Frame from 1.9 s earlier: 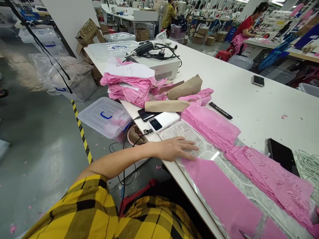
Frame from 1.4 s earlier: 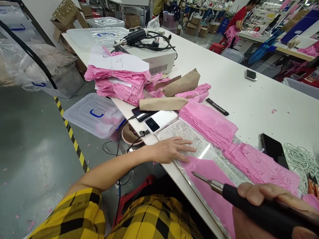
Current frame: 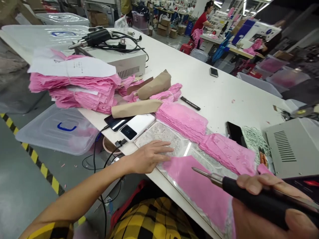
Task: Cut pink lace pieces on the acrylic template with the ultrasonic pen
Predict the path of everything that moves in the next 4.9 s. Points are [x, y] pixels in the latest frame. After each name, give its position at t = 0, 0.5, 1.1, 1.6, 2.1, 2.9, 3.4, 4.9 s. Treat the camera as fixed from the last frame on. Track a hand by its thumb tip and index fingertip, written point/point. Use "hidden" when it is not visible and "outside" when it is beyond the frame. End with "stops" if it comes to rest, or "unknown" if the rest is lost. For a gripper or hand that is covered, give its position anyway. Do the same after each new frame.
black ultrasonic cutting pen: [264, 201] outside outside outside outside outside outside [318, 225]
pink lace-backed fabric panel: [202, 186] [195, 175] [192, 174] [192, 174] [193, 174] [198, 177] [198, 179] [207, 187]
left hand: [158, 159]/[172, 162] [221, 202]/[224, 196] [225, 212]/[230, 197] [227, 213]/[229, 197] [229, 217]/[231, 198] [224, 238]/[230, 223] outside/[230, 229] [181, 179]/[188, 168]
right hand: [294, 214]/[273, 192] outside outside outside outside outside outside [302, 211]/[301, 205]

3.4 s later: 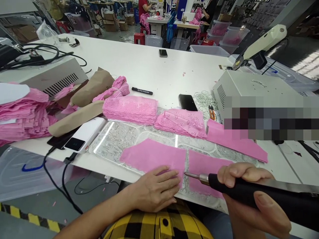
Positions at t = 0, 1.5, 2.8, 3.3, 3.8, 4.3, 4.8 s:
black ultrasonic cutting pen: [257, 194] [211, 154] [180, 138] [174, 139] [168, 140] [156, 143] [147, 146]
pink lace-backed fabric panel: [155, 159] [158, 163] [149, 163] [147, 164] [147, 165] [144, 166] [141, 168]
left hand: [177, 200]/[182, 187] [137, 167]/[141, 154] [121, 173]/[125, 161] [121, 175]/[124, 162] [122, 177]/[125, 163] [120, 180]/[124, 166] [118, 182]/[122, 168]
right hand: [260, 193]/[247, 179] [204, 149]/[204, 145] [170, 132]/[173, 129] [166, 134]/[169, 130] [162, 136]/[165, 134] [150, 139]/[154, 136] [141, 142]/[145, 137]

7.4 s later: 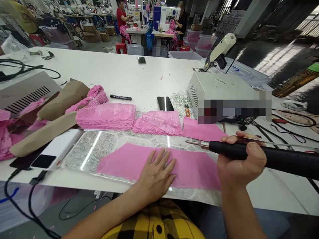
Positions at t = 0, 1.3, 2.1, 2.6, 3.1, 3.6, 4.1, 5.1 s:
black ultrasonic cutting pen: [257, 155] [277, 167] [220, 149] [219, 149] [228, 149] [308, 184] [295, 179] [291, 174]
left hand: [176, 174]/[176, 160] [175, 173]/[176, 159] [176, 176]/[177, 161] [176, 176]/[176, 162] [175, 176]/[177, 161] [207, 184]/[208, 168] [214, 189]/[213, 171] [213, 188]/[213, 171]
right hand: [248, 144]/[244, 139] [267, 158]/[267, 154] [205, 141]/[205, 136] [204, 141]/[204, 137] [213, 142]/[213, 136] [301, 173]/[297, 167] [289, 171]/[287, 164] [270, 160]/[271, 159]

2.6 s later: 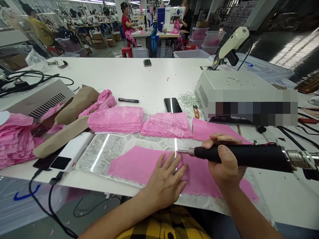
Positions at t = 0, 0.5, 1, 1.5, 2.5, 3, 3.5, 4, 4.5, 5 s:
black ultrasonic cutting pen: [238, 155] [248, 156] outside outside outside outside outside outside outside outside
pink lace-backed fabric panel: [204, 177] [204, 177] [212, 173] [213, 174] [210, 173] stops
left hand: [187, 181]/[187, 166] [187, 181]/[187, 165] [222, 192]/[223, 174] [231, 197]/[229, 177] [229, 196]/[229, 177] [227, 195]/[231, 180] [226, 194]/[232, 180] [228, 195]/[233, 180] [229, 196]/[232, 181] [231, 198]/[231, 181]
right hand: [219, 146]/[218, 141] [230, 146]/[229, 140] outside outside [302, 169]/[303, 167] outside unknown

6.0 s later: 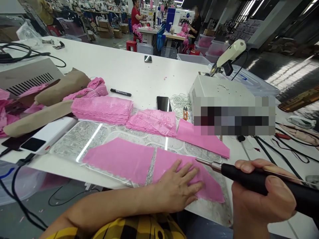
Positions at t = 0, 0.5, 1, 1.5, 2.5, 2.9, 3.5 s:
black ultrasonic cutting pen: [263, 187] [248, 175] [227, 165] [215, 160] [200, 153] [201, 161] [203, 167]
pink lace-backed fabric panel: [185, 174] [185, 173] [182, 172] [182, 172] [180, 167] [176, 168] [177, 170]
left hand: [200, 199]/[203, 183] [200, 200]/[203, 184] [201, 200]/[202, 185] [201, 201]/[200, 187] [201, 201]/[199, 190] [203, 202]/[197, 194] [209, 209]/[202, 193]

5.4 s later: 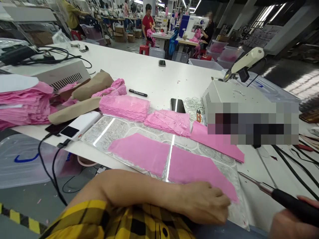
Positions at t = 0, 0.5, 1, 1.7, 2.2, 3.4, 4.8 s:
pink lace-backed fabric panel: [141, 153] [141, 153] [141, 153] [143, 157] [141, 148] [164, 122] hidden
pink lace-backed fabric panel: [200, 171] [193, 161] [143, 157] [137, 155] [135, 146] [162, 119] [164, 123]
left hand: [222, 212]/[215, 209] [240, 190]/[235, 189] [131, 134]/[131, 136] [110, 153]/[118, 144] [111, 142]/[113, 146] [153, 120]/[154, 119] [130, 155]/[130, 155]

